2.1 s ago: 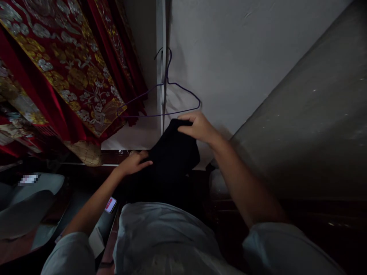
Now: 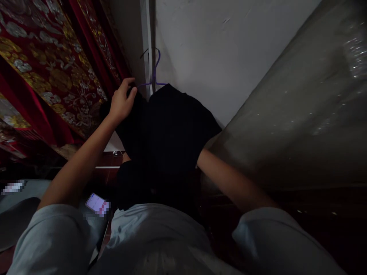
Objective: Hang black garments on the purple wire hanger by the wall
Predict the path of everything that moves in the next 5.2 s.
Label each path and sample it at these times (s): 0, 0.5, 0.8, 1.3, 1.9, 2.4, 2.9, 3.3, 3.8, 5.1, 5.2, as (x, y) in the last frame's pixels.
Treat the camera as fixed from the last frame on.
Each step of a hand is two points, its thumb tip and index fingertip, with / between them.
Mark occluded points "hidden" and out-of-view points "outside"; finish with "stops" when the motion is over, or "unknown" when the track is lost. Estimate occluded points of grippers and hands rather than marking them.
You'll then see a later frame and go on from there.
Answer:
black garment: (163, 134) (171, 122) (177, 115) (119, 165) (149, 122) (155, 128) (152, 128) (152, 129) (147, 127) (158, 126) (163, 132)
purple wire hanger: (154, 84) (158, 76) (146, 64) (114, 131) (141, 66) (147, 92) stops
left hand: (138, 88)/(137, 82) (133, 92)/(135, 92) (130, 66)/(145, 76) (116, 131)/(110, 138) (132, 112)/(136, 108) (154, 151)/(151, 152) (155, 158)/(153, 151) (151, 157)/(153, 156) (154, 143)/(155, 140) (122, 141)/(126, 146) (131, 146)/(133, 150)

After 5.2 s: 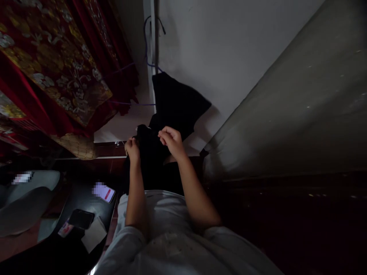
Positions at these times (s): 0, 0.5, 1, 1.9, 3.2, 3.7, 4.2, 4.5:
black garment: (166, 118) (155, 152) (161, 139) (152, 130) (167, 116) (161, 117) (163, 108) (157, 104)
purple wire hanger: (147, 69) (147, 69) (147, 69) (154, 66) (151, 60) (151, 63) (145, 59) (122, 69)
left hand: (133, 134)/(135, 139) (154, 127)/(154, 127) (148, 142)/(146, 141) (101, 116)/(104, 120) (113, 80)/(115, 85) (124, 71)/(132, 67) (122, 76)/(124, 81) (129, 63)/(125, 78)
right hand: (159, 131)/(161, 137) (151, 137)/(152, 128) (163, 103)/(156, 89) unknown

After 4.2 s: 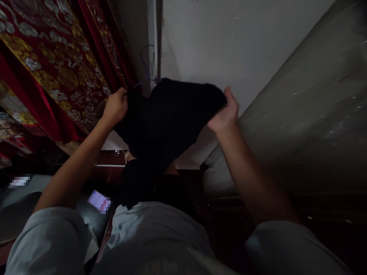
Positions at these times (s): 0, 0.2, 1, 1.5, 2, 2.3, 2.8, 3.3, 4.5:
black garment: (163, 122) (158, 119) (148, 150) (156, 140) (160, 138) (154, 130) (153, 131) (156, 129) (157, 143)
purple wire hanger: (149, 81) (129, 88) (162, 104) (157, 85) (162, 89) stops
left hand: (129, 93)/(130, 97) (135, 83)/(131, 94) (133, 107)/(134, 90) (151, 135)/(161, 118) (156, 140)/(160, 129) (169, 151)/(173, 148) (171, 158)/(172, 145) (166, 159)/(162, 153) (162, 120)/(164, 121)
right hand: (227, 83)/(193, 92) (201, 82)/(182, 90) (180, 131)/(185, 105) (179, 119)/(184, 88) (188, 123)/(184, 94) (178, 144)/(176, 135) (170, 152)/(169, 159) (164, 156)/(164, 161) (166, 118)/(166, 126)

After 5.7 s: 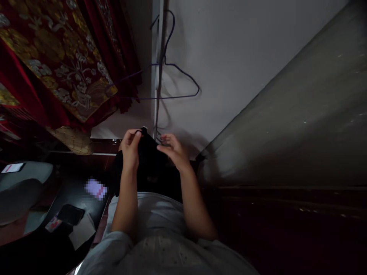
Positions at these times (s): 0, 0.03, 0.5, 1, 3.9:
black garment: (148, 157) (147, 156) (152, 155) (173, 159) (172, 124)
purple wire hanger: (163, 70) (163, 70) (163, 70) (163, 70) (129, 49)
left hand: (142, 132)/(140, 133) (146, 133)/(144, 134) (157, 142)/(159, 140) (152, 169)/(142, 174) (120, 51)/(141, 61)
right hand: (157, 146)/(160, 138) (154, 148)/(158, 138) (152, 143)/(156, 130) (171, 125)/(176, 130) (198, 121)/(190, 99)

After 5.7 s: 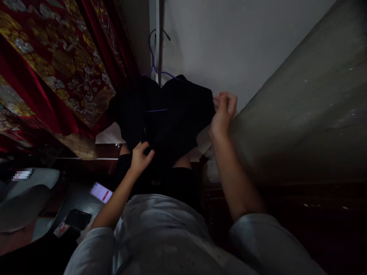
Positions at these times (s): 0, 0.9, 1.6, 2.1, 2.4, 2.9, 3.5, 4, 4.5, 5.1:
black garment: (161, 122) (154, 121) (149, 118) (158, 116) (157, 128) (144, 127) (157, 133) (158, 150) (159, 169) (151, 141)
left hand: (152, 148)/(149, 151) (157, 152)/(158, 150) (158, 152)/(158, 154) (163, 130)/(157, 119) (167, 97)/(165, 97) (90, 113)/(94, 120) (134, 134)/(132, 135) (158, 139)/(157, 137) (154, 156)/(154, 166) (124, 139)/(123, 143)

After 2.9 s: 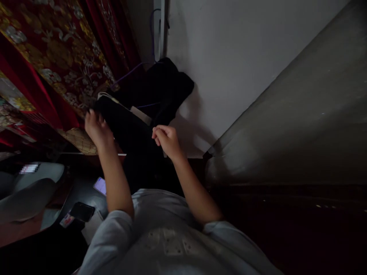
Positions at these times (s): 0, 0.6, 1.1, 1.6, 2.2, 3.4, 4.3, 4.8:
black garment: (146, 122) (159, 129) (161, 146) (161, 165) (153, 137) (164, 123) (171, 121) (166, 115)
purple wire hanger: (149, 63) (149, 63) (149, 63) (149, 63) (149, 63) (164, 56) (158, 57) (157, 56)
left hand: (91, 109)/(95, 116) (136, 130)/(134, 131) (160, 135)/(160, 134) (156, 152)/(157, 163) (126, 135)/(125, 139) (128, 86)/(132, 84) (127, 85)/(130, 88) (131, 79)/(133, 80)
right hand: (154, 129)/(154, 139) (179, 135)/(179, 142) (156, 148)/(159, 134) (170, 148)/(173, 153) (177, 99)/(183, 104) (203, 91)/(206, 86) unknown

